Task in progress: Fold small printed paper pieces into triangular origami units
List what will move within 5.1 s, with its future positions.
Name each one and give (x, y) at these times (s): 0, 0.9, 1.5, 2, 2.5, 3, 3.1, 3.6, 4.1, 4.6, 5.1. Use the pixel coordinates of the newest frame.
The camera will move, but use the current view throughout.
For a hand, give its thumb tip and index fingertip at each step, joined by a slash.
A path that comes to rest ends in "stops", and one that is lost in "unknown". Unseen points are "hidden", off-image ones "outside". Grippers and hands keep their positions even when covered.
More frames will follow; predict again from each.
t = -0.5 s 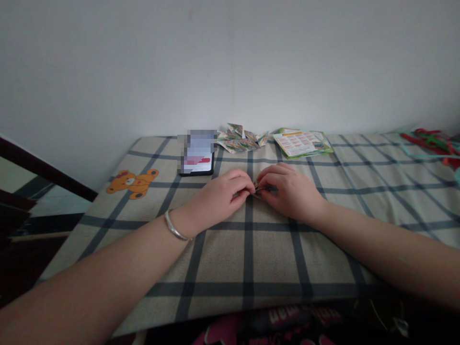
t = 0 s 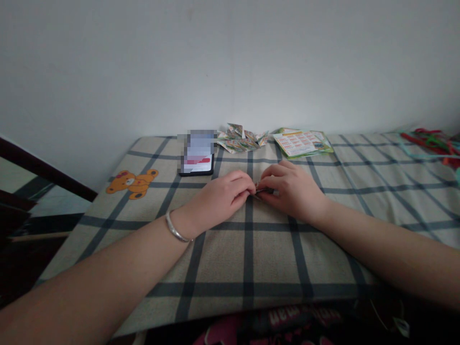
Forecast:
folded printed paper origami unit: (257, 192) (258, 193) (259, 192) (261, 191) (259, 189) (254, 191) (253, 190) (253, 186) (253, 183) (248, 184) (247, 187)
left hand: (247, 192)/(254, 196) (249, 193)/(254, 195) (248, 194)/(252, 194) (250, 193)/(253, 195) (244, 191)/(249, 191) (246, 196)/(241, 192) (246, 196)/(241, 191) (248, 193)/(240, 189) (251, 188)/(239, 185) (250, 193)/(247, 176) (254, 197)/(253, 179)
right hand: (259, 193)/(258, 192) (256, 194)/(253, 194) (264, 193)/(264, 191) (267, 191)/(268, 192) (263, 192)/(268, 191) (261, 197)/(262, 187) (260, 197)/(262, 188) (260, 192)/(265, 191) (260, 189)/(269, 189) (264, 191)/(267, 191) (262, 193)/(263, 194)

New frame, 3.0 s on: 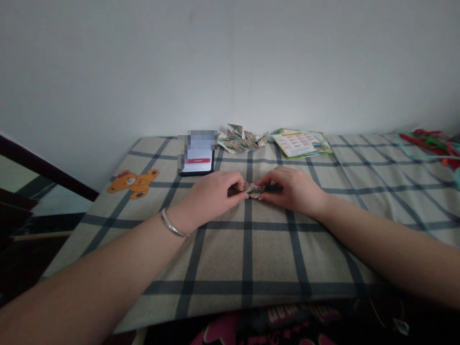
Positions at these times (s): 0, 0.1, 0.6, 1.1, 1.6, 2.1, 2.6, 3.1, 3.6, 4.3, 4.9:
folded printed paper origami unit: (253, 191) (252, 191) (252, 186) (252, 183) (247, 184) (247, 187) (246, 184) (247, 185) (248, 188) (248, 189) (252, 188)
left hand: (245, 196)/(240, 192) (245, 196)/(240, 191) (247, 193)/(239, 189) (250, 188)/(238, 185) (249, 193)/(246, 176) (253, 197)/(252, 179) (252, 191)/(251, 182) (252, 190)/(250, 182) (252, 192)/(246, 194) stops

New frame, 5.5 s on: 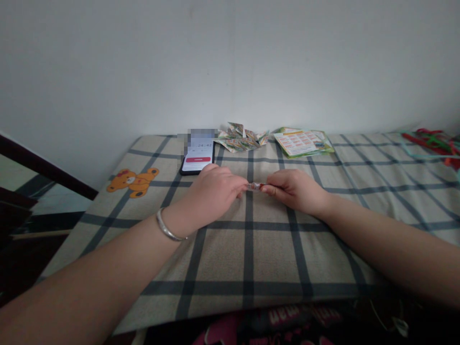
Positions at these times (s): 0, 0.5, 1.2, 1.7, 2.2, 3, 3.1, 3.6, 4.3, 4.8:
folded printed paper origami unit: (254, 186) (256, 186) (255, 191) (255, 185) (253, 178) (253, 169) (254, 169) (264, 156) (257, 134) (260, 135)
left hand: (241, 187)/(241, 196) (241, 184)/(236, 192) (250, 192)/(245, 194) (245, 186)/(242, 186) (237, 181)/(241, 172) (241, 174)/(242, 175) (241, 173)/(240, 175) (240, 174)/(250, 159) (246, 183)/(250, 181) (249, 185)/(252, 182)
right hand: (261, 189)/(274, 198) (266, 191)/(277, 198) (258, 195)/(261, 196) (262, 189)/(262, 187) (265, 186)/(264, 180) (267, 177)/(264, 178) (268, 176)/(266, 176) (275, 166)/(272, 167) (272, 145)/(271, 150) (275, 147)/(270, 144)

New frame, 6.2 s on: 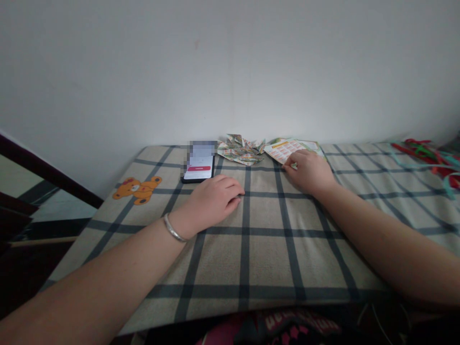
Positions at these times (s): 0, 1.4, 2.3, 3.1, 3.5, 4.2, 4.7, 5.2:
printed calendar sheet with yellow header: (287, 151) (286, 155) (262, 192) (261, 193) (265, 186) (256, 188) (255, 184) (258, 188)
printed calendar sheet with bus picture: hidden hidden hidden (254, 210) (253, 201) (253, 207) stops
left hand: (239, 198)/(243, 195) (239, 199)/(244, 195) (246, 202)/(244, 193) (247, 203)/(248, 186) (238, 195)/(243, 176) (237, 191)/(242, 179) (234, 192)/(240, 188) (234, 194)/(242, 183)
right hand: (285, 165)/(288, 167) (284, 174)/(288, 178) (253, 208)/(258, 211) (253, 208)/(254, 210) (265, 201)/(265, 202) (259, 208)/(260, 208) (269, 183)/(266, 177) (277, 175)/(277, 170)

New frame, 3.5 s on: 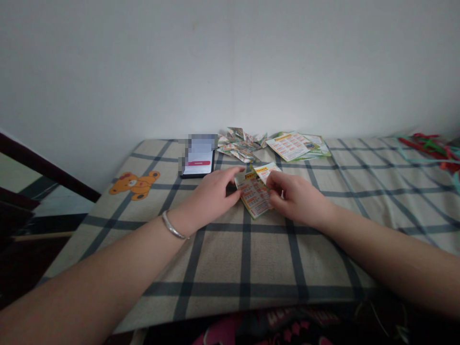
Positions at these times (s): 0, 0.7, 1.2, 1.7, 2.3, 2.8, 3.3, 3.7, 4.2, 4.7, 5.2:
printed calendar sheet with yellow header: (270, 179) (260, 181) (259, 177) (262, 183) (281, 159) (280, 161) (282, 158) (288, 148) (287, 155) stops
printed calendar sheet with bus picture: (257, 196) (256, 202) (257, 205) (257, 206) (257, 203) (258, 203) (252, 205) (252, 207) (249, 202) (250, 196) (250, 191)
left hand: (240, 190)/(245, 169) (239, 185)/(245, 171) (236, 186)/(242, 181) (235, 188)/(244, 176) (236, 190)/(243, 181) (235, 188)/(243, 181) (230, 185)/(235, 182) (232, 188)/(238, 181) (225, 179)/(233, 174) (222, 175)/(232, 164) (231, 183)/(239, 170)
right hand: (270, 196)/(271, 197) (264, 204)/(264, 204) (275, 176)/(271, 170) (283, 168)/(283, 162) (305, 153)/(300, 145) (273, 182)/(270, 163) (285, 172)/(275, 160) (295, 158)/(291, 158) (282, 177)/(264, 165) (282, 184)/(263, 180) (281, 190)/(270, 193)

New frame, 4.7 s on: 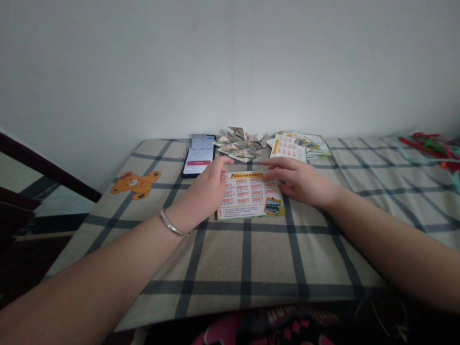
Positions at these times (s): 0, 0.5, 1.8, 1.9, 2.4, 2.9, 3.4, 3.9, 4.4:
printed calendar sheet with bus picture: (249, 195) (250, 190) (259, 202) (258, 202) (255, 199) (255, 199) (254, 198) (254, 199) (249, 197)
left hand: (223, 175)/(232, 163) (231, 182)/(239, 169) (240, 198)/(247, 193) (239, 198)/(247, 194) (239, 196)/(249, 191) (240, 203)/(246, 199) (244, 204)/(245, 199) (241, 207)/(249, 205) (233, 205)/(246, 193)
right hand: (281, 183)/(263, 180) (280, 189)/(269, 192) (282, 210)/(280, 217) (275, 208)/(273, 213) (258, 197)/(256, 196) (258, 194)/(257, 192) (259, 199)/(258, 197) (264, 208)/(259, 199) (262, 205)/(256, 201)

